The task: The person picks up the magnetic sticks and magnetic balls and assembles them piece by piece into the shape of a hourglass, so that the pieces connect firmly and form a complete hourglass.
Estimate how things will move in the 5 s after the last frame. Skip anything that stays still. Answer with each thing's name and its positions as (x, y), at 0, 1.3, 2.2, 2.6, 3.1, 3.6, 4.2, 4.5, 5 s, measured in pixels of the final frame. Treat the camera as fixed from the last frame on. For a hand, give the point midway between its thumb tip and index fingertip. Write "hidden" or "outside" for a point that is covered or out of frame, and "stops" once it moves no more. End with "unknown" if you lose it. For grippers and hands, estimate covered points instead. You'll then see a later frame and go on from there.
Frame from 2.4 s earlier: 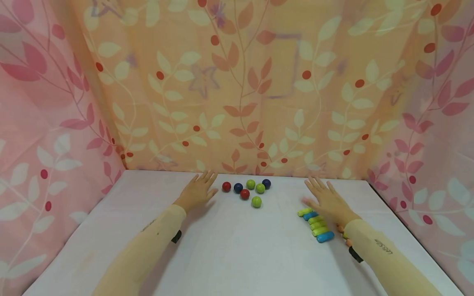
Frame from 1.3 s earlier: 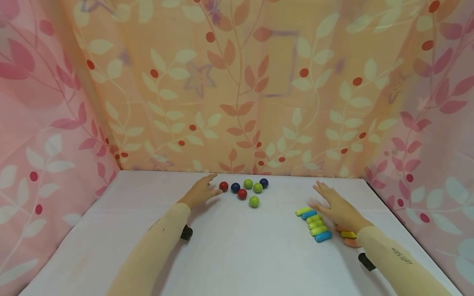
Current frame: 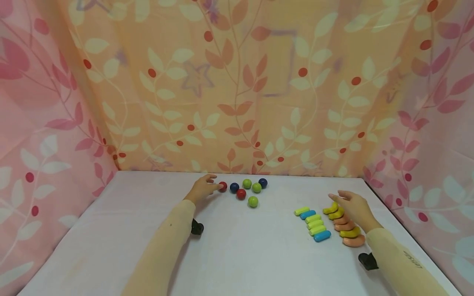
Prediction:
red magnetic ball: (222, 187) (223, 186) (221, 194) (224, 201) (232, 208) (238, 212) (241, 214) stops
yellow curved magnetic stick: (331, 209) (327, 206) (312, 198) (290, 205) (270, 216) (261, 222) (255, 222) stops
left hand: (218, 182) (221, 185) (220, 194) (224, 201) (232, 208) (238, 212) stops
right hand: (336, 194) (329, 208) (312, 196) (289, 203) (267, 212) (257, 219) (252, 220) stops

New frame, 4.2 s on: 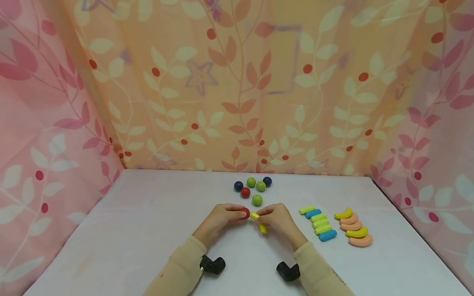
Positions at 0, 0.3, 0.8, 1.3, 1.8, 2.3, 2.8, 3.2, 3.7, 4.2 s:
red magnetic ball: (245, 213) (244, 212) (243, 215) (240, 220) (240, 224) (238, 228) (237, 227) (237, 229) (233, 223) (229, 219)
yellow curved magnetic stick: (259, 220) (259, 220) (259, 217) (257, 219) (255, 218) (253, 219) (252, 216) (250, 216) (243, 209) (237, 204)
left hand: (245, 213) (244, 212) (243, 214) (244, 217) (245, 219) (245, 221) (244, 219) (245, 220) (239, 212) (233, 207)
right hand: (255, 219) (255, 218) (258, 217) (257, 219) (256, 216) (256, 216) (258, 214) (257, 213) (263, 202) (258, 198)

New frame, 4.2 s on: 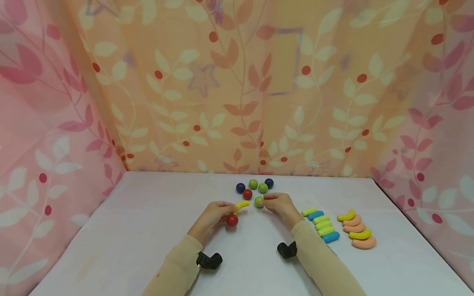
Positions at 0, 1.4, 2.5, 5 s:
red magnetic ball: (232, 220) (237, 228) (235, 235) (235, 236)
yellow curved magnetic stick: (240, 206) (243, 211) (240, 218) (239, 219)
green magnetic ball: (259, 201) (256, 207) (253, 213) (253, 214)
right hand: (261, 200) (254, 206) (283, 204) unknown

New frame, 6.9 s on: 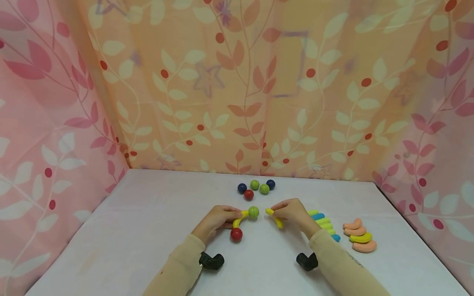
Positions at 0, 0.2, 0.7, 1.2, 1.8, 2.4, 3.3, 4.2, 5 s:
red magnetic ball: (236, 234) (236, 234) (237, 234) (239, 237) (242, 248) (241, 254) (241, 255) (241, 251) (252, 250)
yellow curved magnetic stick: (240, 218) (240, 218) (240, 218) (240, 218) (235, 232) (233, 239) (230, 243) (226, 240) (235, 241)
green magnetic ball: (253, 212) (253, 212) (254, 212) (253, 212) (246, 219) (240, 223) (234, 225) (227, 222) (233, 223)
yellow curved magnetic stick: (276, 217) (273, 218) (270, 218) (269, 215) (260, 215) (252, 215) (247, 213) (239, 210) (243, 209)
red magnetic ball: (249, 195) (249, 195) (249, 195) (249, 195) (249, 195) (249, 195) (249, 195) (249, 194) (263, 209)
right hand: (273, 214) (269, 214) (265, 214) (264, 212) (256, 212) (250, 213) (253, 197) (247, 195) (260, 211)

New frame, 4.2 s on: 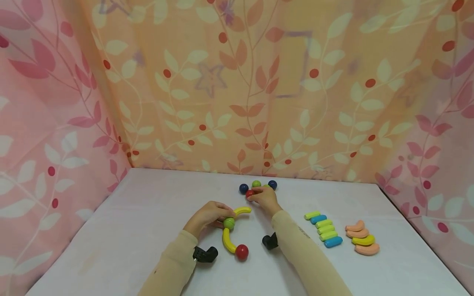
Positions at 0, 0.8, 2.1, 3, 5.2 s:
red magnetic ball: (242, 252) (253, 251) (260, 255) stops
yellow curved magnetic stick: (227, 241) (237, 242) (242, 251) stops
green magnetic ball: (229, 223) (234, 224) (236, 232) stops
red magnetic ball: (250, 195) (264, 210) (258, 212) stops
left hand: (233, 216) (238, 216) stops
right hand: (249, 195) (261, 212) (254, 214) (314, 203) (360, 217)

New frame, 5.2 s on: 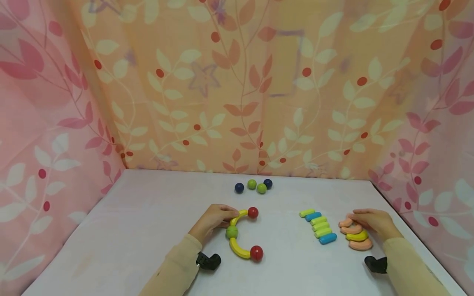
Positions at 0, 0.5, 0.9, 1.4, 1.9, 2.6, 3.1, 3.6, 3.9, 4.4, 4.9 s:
red magnetic ball: (256, 252) (256, 253) (256, 253) (257, 253) (257, 253) (255, 250) (254, 250) (269, 236) (272, 226) (270, 221) (264, 214)
yellow curved magnetic stick: (238, 249) (238, 249) (237, 248) (237, 248) (238, 249) (236, 248) (236, 249) (255, 248) (266, 241) (266, 237) (269, 230)
green magnetic ball: (232, 232) (232, 232) (232, 232) (232, 232) (232, 232) (229, 231) (228, 232) (237, 239) (248, 240) (250, 239) (258, 240)
yellow curved magnetic stick: (238, 216) (238, 216) (238, 216) (238, 216) (238, 216) (235, 215) (233, 217) (233, 224) (236, 228) (235, 229) (241, 236)
red magnetic ball: (253, 212) (253, 213) (252, 212) (253, 212) (253, 213) (249, 212) (248, 213) (243, 212) (238, 214) (237, 214) (234, 221)
pink curved magnetic stick: (347, 222) (344, 219) (329, 207) (282, 218) (269, 219) (262, 216) (263, 217) (257, 210) (250, 205) (247, 205) (243, 209)
left hand: (237, 215) (237, 215) (238, 215) (238, 215) (238, 215) (234, 215) (233, 216) (233, 223) (231, 224) (240, 205) (238, 211)
right hand: (354, 214) (344, 216) (328, 200) (275, 212) (262, 214) (261, 231) (252, 248) (266, 237) (274, 226) (271, 222) (265, 214)

